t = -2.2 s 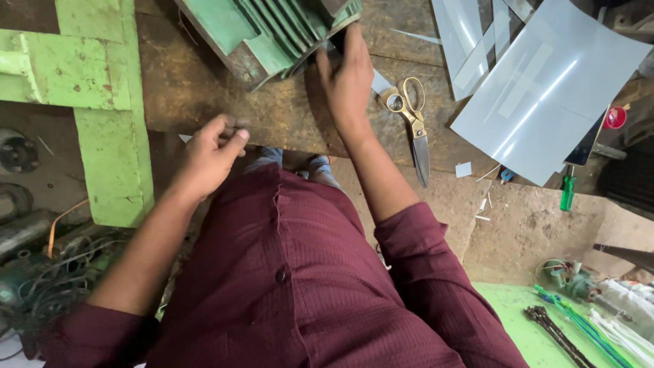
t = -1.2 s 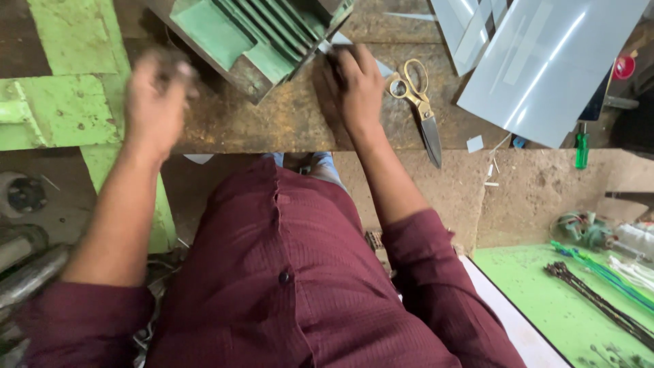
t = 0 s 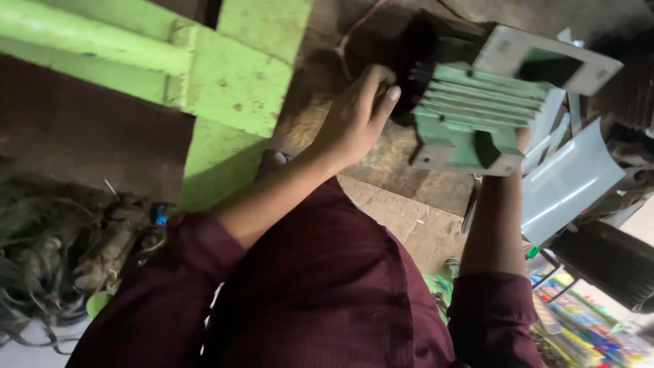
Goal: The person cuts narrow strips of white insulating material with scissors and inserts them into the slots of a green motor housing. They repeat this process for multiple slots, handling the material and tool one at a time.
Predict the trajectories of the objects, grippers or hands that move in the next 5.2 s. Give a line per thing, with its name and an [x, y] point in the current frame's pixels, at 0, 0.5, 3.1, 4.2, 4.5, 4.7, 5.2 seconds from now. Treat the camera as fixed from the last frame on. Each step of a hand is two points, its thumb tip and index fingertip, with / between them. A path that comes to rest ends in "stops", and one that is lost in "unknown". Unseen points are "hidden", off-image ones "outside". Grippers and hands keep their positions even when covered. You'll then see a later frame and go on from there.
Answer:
green finned motor housing: [480, 107] [479, 101] hidden [479, 159] stops
narrow white insulation strip: hidden hidden [584, 202] [542, 265] [528, 279] stops
left hand: [396, 95]/[390, 83] [382, 87]/[395, 62] unknown
right hand: [522, 101]/[506, 80] [503, 107]/[504, 79] [557, 201]/[589, 189] [542, 257]/[550, 257] [532, 269]/[542, 268] [533, 273]/[540, 272] [543, 275]/[544, 263]

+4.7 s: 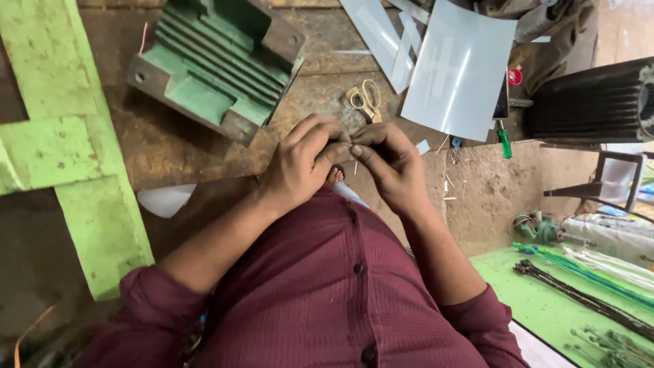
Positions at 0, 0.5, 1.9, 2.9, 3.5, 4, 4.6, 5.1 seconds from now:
gold-handled scissors: [370, 107] [370, 107] [370, 107] [367, 119] [361, 109] [361, 113] [403, 124] [387, 129]
narrow white insulation strip: [350, 159] [389, 164] [403, 175] [316, 115] [317, 112] [316, 113] [371, 117] [318, 92]
left hand: [345, 147]/[339, 135] [389, 169]/[374, 154] [408, 162]/[401, 153] [344, 145]/[345, 129] [342, 146]/[344, 123] [344, 147]/[346, 132] [376, 155]/[369, 143] [359, 118]/[358, 115]
right hand: [353, 150]/[357, 144] [418, 152]/[415, 141] [413, 159]/[415, 156] [363, 120]/[371, 114] [353, 113]/[359, 105] [360, 117]/[361, 107] [377, 116]/[380, 114] [373, 116]/[381, 107]

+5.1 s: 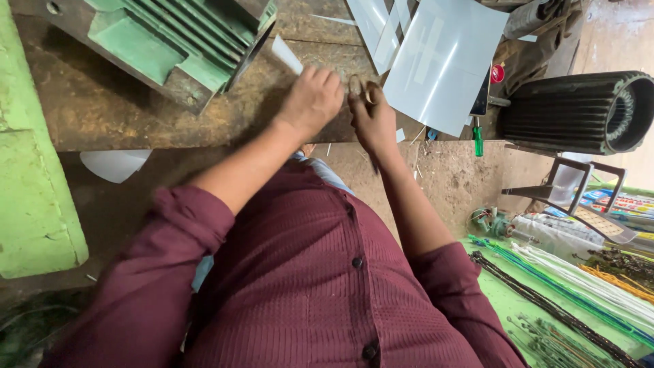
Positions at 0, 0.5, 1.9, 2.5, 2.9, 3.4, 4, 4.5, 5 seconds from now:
green finned motor housing: [169, 39] [169, 39] [169, 39] [169, 39] [169, 39] [169, 39] [158, 35] [161, 27] [168, 25]
gold-handled scissors: [364, 112] [346, 117] [363, 97] stops
narrow white insulation strip: [291, 59] [296, 87] [243, 67] [256, 72] [254, 69] hidden hidden hidden hidden
narrow white insulation strip: [387, 37] [387, 37] [387, 37] [387, 37] [387, 37] [387, 37] [387, 37] [387, 37] [384, 22]
left hand: [335, 96]/[334, 93] [313, 130]/[321, 110] [217, 153]/[212, 143] [195, 161]/[191, 152] [183, 154]/[179, 145] [108, 83]/[104, 85] outside outside outside
right hand: [350, 96]/[360, 87] [336, 112]/[338, 103] [244, 66]/[246, 56] [256, 80]/[265, 69] [256, 77]/[264, 71] [245, 70]/[251, 62] [248, 94]/[240, 67] [315, 76]/[317, 58] [386, 63]/[389, 54]

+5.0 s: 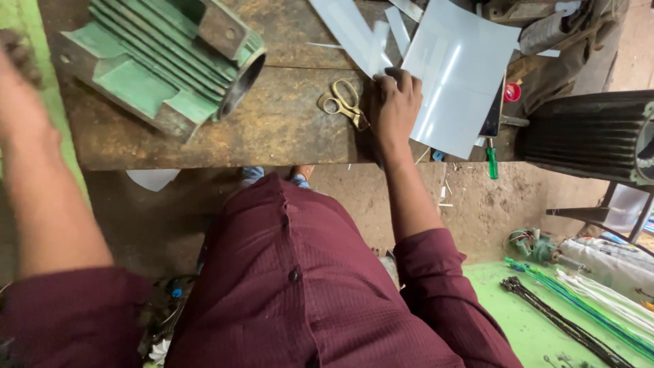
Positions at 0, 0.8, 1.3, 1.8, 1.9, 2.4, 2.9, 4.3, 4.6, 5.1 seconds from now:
green finned motor housing: [166, 63] [198, 61] [219, 60] [228, 7] [230, 3] [207, 6] [187, 2] [189, 14] stops
narrow white insulation strip: [380, 46] [371, 165] [368, 165] [323, 177] [330, 191] [356, 217] [349, 217] [343, 162] [372, 177] [388, 184]
left hand: [44, 36]/[38, 20] [334, 134]/[329, 114] [264, 113]/[241, 92] [309, 33]/outside [326, 17]/outside outside outside [326, 153]/[332, 139] [358, 149]/[359, 133] [352, 149]/[346, 149]
right hand: [377, 88]/[380, 79] [379, 161]/[382, 143] [394, 159]/[399, 145] [362, 176]/[364, 163] [365, 192]/[367, 181] [390, 231]/[394, 221] [385, 227]/[390, 216] [363, 198]/[373, 183] [410, 173]/[422, 158] [428, 193]/[436, 178]

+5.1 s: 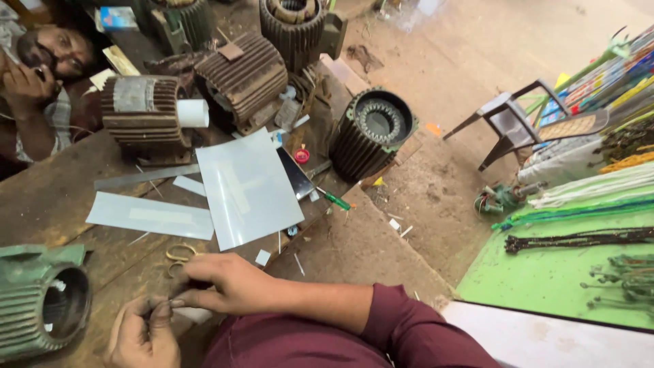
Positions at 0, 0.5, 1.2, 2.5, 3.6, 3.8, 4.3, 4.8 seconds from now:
gold-handled scissors: [184, 260] [184, 260] [184, 260] [184, 260] [182, 262] [199, 274] [176, 258] [191, 270]
narrow white insulation strip: [190, 312] [159, 312] [126, 348] [142, 325] [134, 292] [134, 293] [132, 294] [149, 301]
left hand: [163, 305]/[161, 307] [163, 313]/[135, 314] [127, 344]/[124, 333] [124, 310]/[121, 303] [168, 308]/[166, 285] [165, 308]/[166, 288] [167, 298]/[168, 284] [152, 339]/[149, 332]
right hand: [184, 306]/[182, 291] [180, 305]/[170, 286] [136, 362]/[128, 345] [145, 310]/[146, 298] [168, 273]/[174, 260] [171, 277]/[168, 263] [170, 263]/[173, 254] [151, 280]/[155, 276]

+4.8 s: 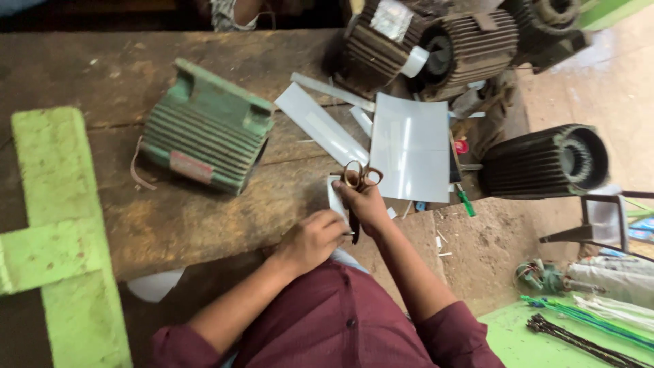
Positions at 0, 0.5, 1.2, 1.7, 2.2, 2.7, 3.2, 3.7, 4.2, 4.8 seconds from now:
gold-handled scissors: [358, 194] [357, 193] [344, 204] [344, 205] [342, 176] [346, 182] stops
narrow white insulation strip: [336, 202] [338, 204] [294, 191] [295, 190] [289, 195] [333, 185] [325, 196] [286, 172] [266, 168] hidden
left hand: [339, 234]/[342, 228] [328, 191]/[326, 186] [320, 224]/[321, 198] [322, 230]/[321, 201] [311, 224]/[331, 198] [328, 190]/[330, 177] [310, 196]/[310, 191] [252, 217]/[248, 211] [222, 231]/[221, 226] [205, 218]/[203, 214]
right hand: [335, 185]/[335, 184] [344, 195]/[350, 186] [332, 196]/[333, 186] [330, 200]/[332, 186] [344, 182]/[353, 165] [502, 158]/[527, 105] [342, 205]/[334, 182] [286, 182]/[282, 166] [256, 166]/[257, 159] [255, 170]/[256, 157]

